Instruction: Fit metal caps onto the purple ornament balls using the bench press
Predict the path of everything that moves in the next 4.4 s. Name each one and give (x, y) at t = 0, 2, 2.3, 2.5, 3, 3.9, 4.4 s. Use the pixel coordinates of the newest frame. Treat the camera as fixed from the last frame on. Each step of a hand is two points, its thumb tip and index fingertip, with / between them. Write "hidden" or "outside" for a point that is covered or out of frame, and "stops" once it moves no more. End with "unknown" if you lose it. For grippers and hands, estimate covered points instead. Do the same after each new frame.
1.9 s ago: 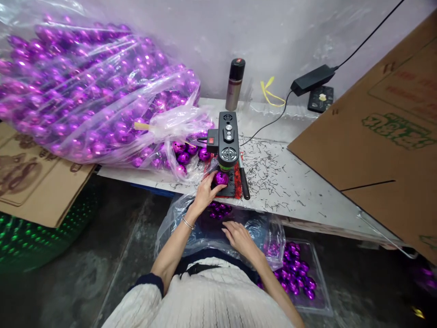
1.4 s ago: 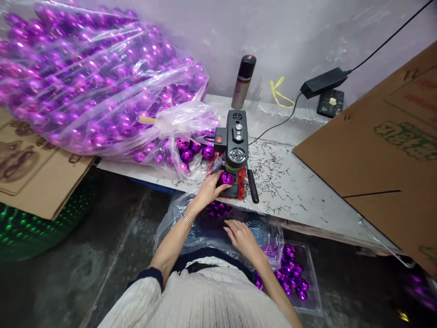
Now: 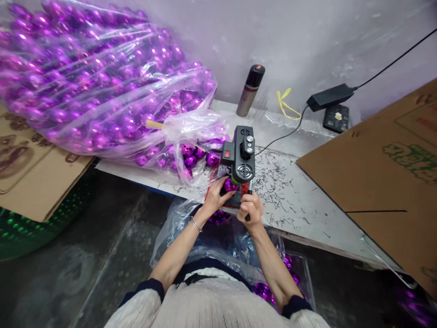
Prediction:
black press lever handle: (248, 210) (257, 205) (257, 206) (256, 206) (257, 205) (256, 205) (267, 199)
purple ornament ball: hidden (212, 168) (213, 159) (213, 157) (219, 160) (217, 162) (220, 193)
left hand: (234, 190)/(229, 177) (208, 173)/(199, 156) (212, 167)/(205, 152) (207, 156)/(202, 151) (219, 152)/(218, 153) (218, 154)/(216, 151) (217, 189)/(216, 180)
right hand: (245, 205)/(240, 208) (252, 194)/(245, 204) (252, 194)/(245, 204) (252, 195)/(245, 205) (251, 195)/(245, 205) (251, 196)/(244, 205) (260, 184)/(253, 199)

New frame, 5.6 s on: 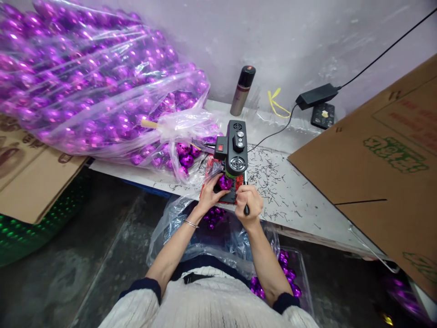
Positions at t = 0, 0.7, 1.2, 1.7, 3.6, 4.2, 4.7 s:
black press lever handle: (246, 204) (246, 203) (249, 201) (248, 201) hidden (252, 192) (252, 192)
purple ornament ball: (225, 182) (224, 183) (215, 212) hidden hidden hidden hidden
purple ornament ball: hidden (183, 150) (183, 150) (187, 152) (193, 157) (205, 191) (222, 181)
left hand: (229, 190)/(224, 174) (229, 189)/(224, 173) (213, 188)/(203, 168) (196, 156)/(188, 145) (200, 164)/(190, 147) (203, 185)/(206, 183) (225, 186)/(218, 173)
right hand: (241, 194)/(235, 201) (243, 195)/(237, 202) (244, 192)/(236, 200) (243, 191)/(236, 200) (351, 250)/(340, 240) (248, 217)/(241, 213) (245, 223)/(239, 221)

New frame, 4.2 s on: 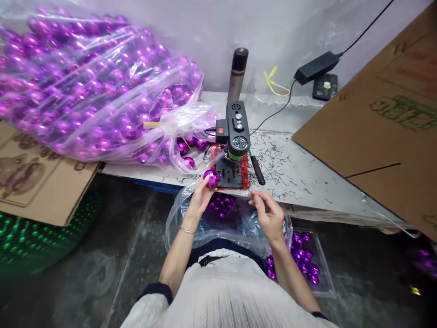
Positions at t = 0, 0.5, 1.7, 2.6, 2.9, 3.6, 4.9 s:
black press lever handle: (257, 170) (257, 170) (252, 186) (256, 183) (255, 183) (259, 180) (254, 184)
purple ornament ball: (212, 179) (227, 168) (231, 169) hidden hidden hidden hidden
purple ornament ball: (188, 164) (188, 164) (188, 164) (191, 162) (192, 161) (214, 173) (230, 169)
left hand: (210, 174)/(212, 173) (231, 173)/(223, 162) (236, 178)/(229, 164) (198, 163)/(196, 158) (198, 164)/(192, 156) (220, 173)/(213, 162) (237, 178)/(227, 163)
right hand: (256, 197)/(250, 195) (255, 205)/(248, 204) (246, 185)/(243, 187) (250, 175)/(245, 183) (249, 175)/(243, 183) (252, 170)/(246, 180) (249, 178)/(244, 185)

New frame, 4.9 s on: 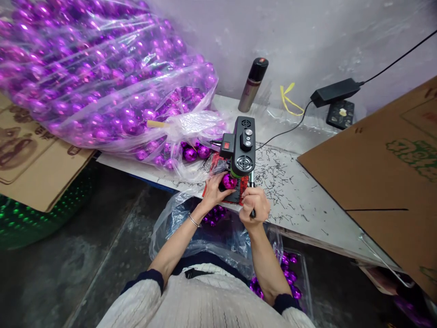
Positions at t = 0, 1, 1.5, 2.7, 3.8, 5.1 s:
black press lever handle: (253, 206) (256, 206) (256, 204) (265, 199) (264, 202) (251, 206)
purple ornament ball: (229, 181) (228, 185) (205, 240) hidden hidden hidden
purple ornament ball: (203, 151) (203, 151) (201, 151) (225, 178) (228, 180) (230, 181)
left hand: (235, 190)/(227, 173) (234, 189)/(229, 173) (203, 163)/(207, 152) (230, 184)/(223, 171) (232, 189)/(226, 172) (234, 190)/(228, 173)
right hand: (248, 198)/(241, 204) (252, 194)/(244, 202) (251, 193)/(242, 201) (260, 184)/(248, 193) (258, 188)/(249, 198) (245, 202)/(240, 204)

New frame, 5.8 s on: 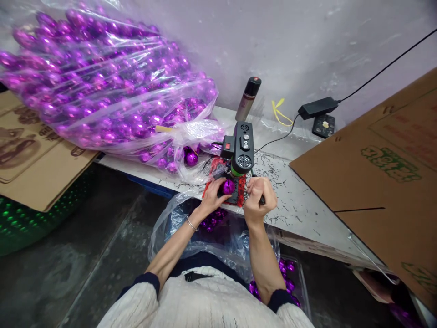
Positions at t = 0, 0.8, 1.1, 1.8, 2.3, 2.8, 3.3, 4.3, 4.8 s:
black press lever handle: (261, 196) (251, 202) (257, 200) (258, 200) (256, 201) (248, 204) (247, 204) (251, 203) (252, 202)
purple ornament ball: (191, 159) (198, 159) (207, 176) (226, 183) (229, 183) (229, 181) (229, 181) hidden hidden
left hand: (231, 196)/(227, 180) (203, 166)/(198, 153) (208, 177)/(206, 169) (230, 191)/(224, 175) (233, 190)/(226, 176) (232, 191)/(227, 176) (232, 190)/(226, 177) (188, 155)/(190, 153) (200, 161)/(201, 156)
right hand: (255, 185)/(246, 194) (247, 193)/(240, 201) (252, 188)/(244, 197) (252, 188)/(245, 196) (250, 190)/(243, 198) (245, 199)/(238, 202) (244, 201)/(237, 204) (247, 193)/(239, 200) (248, 193)/(241, 201)

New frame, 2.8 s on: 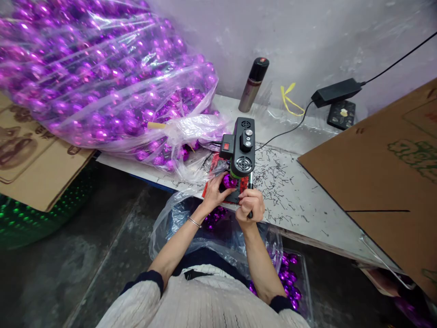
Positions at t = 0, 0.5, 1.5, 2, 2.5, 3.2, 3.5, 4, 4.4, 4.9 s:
black press lever handle: (250, 207) (249, 206) (253, 208) (254, 207) (258, 206) (264, 203) (264, 204) (262, 204) (262, 205) (255, 208)
purple ornament ball: hidden hidden hidden (202, 163) (210, 176) (224, 177) (227, 180) stops
left hand: (234, 189)/(229, 173) (234, 188)/(228, 174) (187, 151)/(190, 149) (199, 159)/(200, 152) (206, 174)/(207, 169) (228, 183)/(221, 172) (231, 188)/(223, 174) (234, 192)/(229, 174) stops
right hand: (246, 202)/(239, 205) (246, 203)/(238, 205) (249, 197)/(240, 204) (250, 196)/(242, 204) (252, 193)/(244, 202) (257, 187)/(249, 198) (257, 189)/(247, 199) (255, 190)/(246, 198) (255, 191)/(246, 200) (250, 197)/(243, 203)

